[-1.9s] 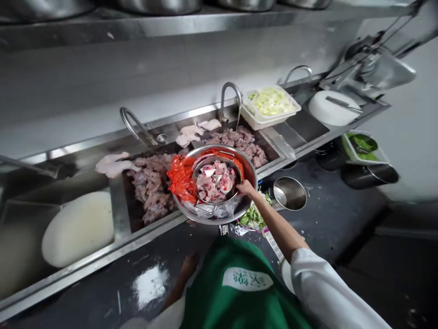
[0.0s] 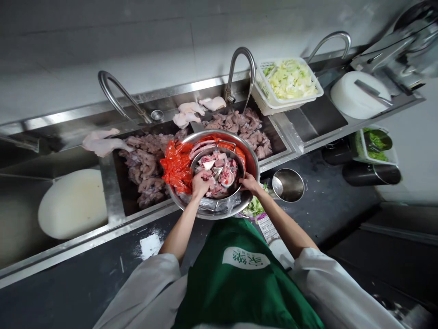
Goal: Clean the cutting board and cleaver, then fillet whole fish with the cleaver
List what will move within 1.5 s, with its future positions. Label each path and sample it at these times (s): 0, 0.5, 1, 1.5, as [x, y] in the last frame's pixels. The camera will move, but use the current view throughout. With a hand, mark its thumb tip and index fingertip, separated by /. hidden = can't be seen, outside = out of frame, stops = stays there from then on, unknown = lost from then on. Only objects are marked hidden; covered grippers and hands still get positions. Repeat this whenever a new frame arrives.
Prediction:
left hand: [211, 180]/[210, 176] [220, 179]/[221, 171] [220, 182]/[222, 173] [220, 183]/[222, 176]
right hand: [239, 182]/[238, 175] [219, 173]/[218, 175] [222, 182]/[220, 180] [222, 183]/[221, 181]

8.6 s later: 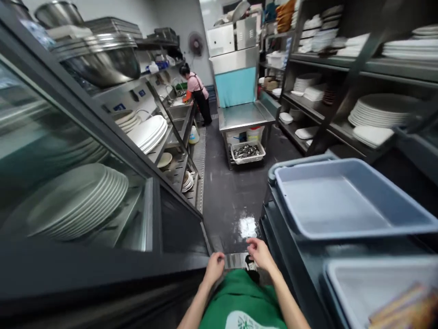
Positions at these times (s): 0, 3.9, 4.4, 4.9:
large steel basin: [99, 60] hidden hidden [195, 285]

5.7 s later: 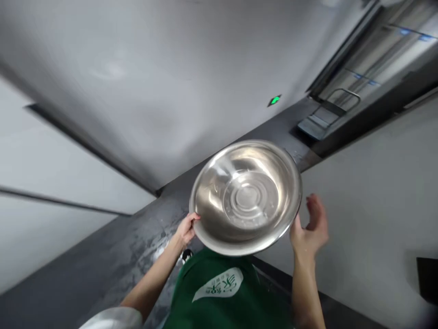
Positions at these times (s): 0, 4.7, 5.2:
large steel basin: [246, 196] outside outside
right hand: [292, 209]/[310, 199] outside outside

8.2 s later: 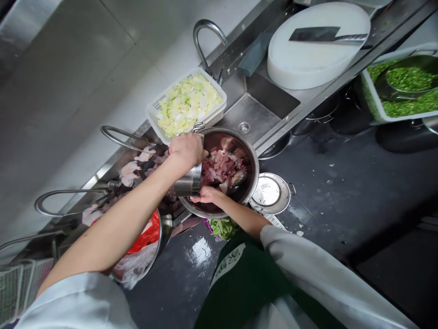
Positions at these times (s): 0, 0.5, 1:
small steel pot: [188, 172] [181, 172] [168, 178]
left hand: [216, 154]/[197, 145] [210, 150]/[191, 143] [144, 189]/[130, 165]

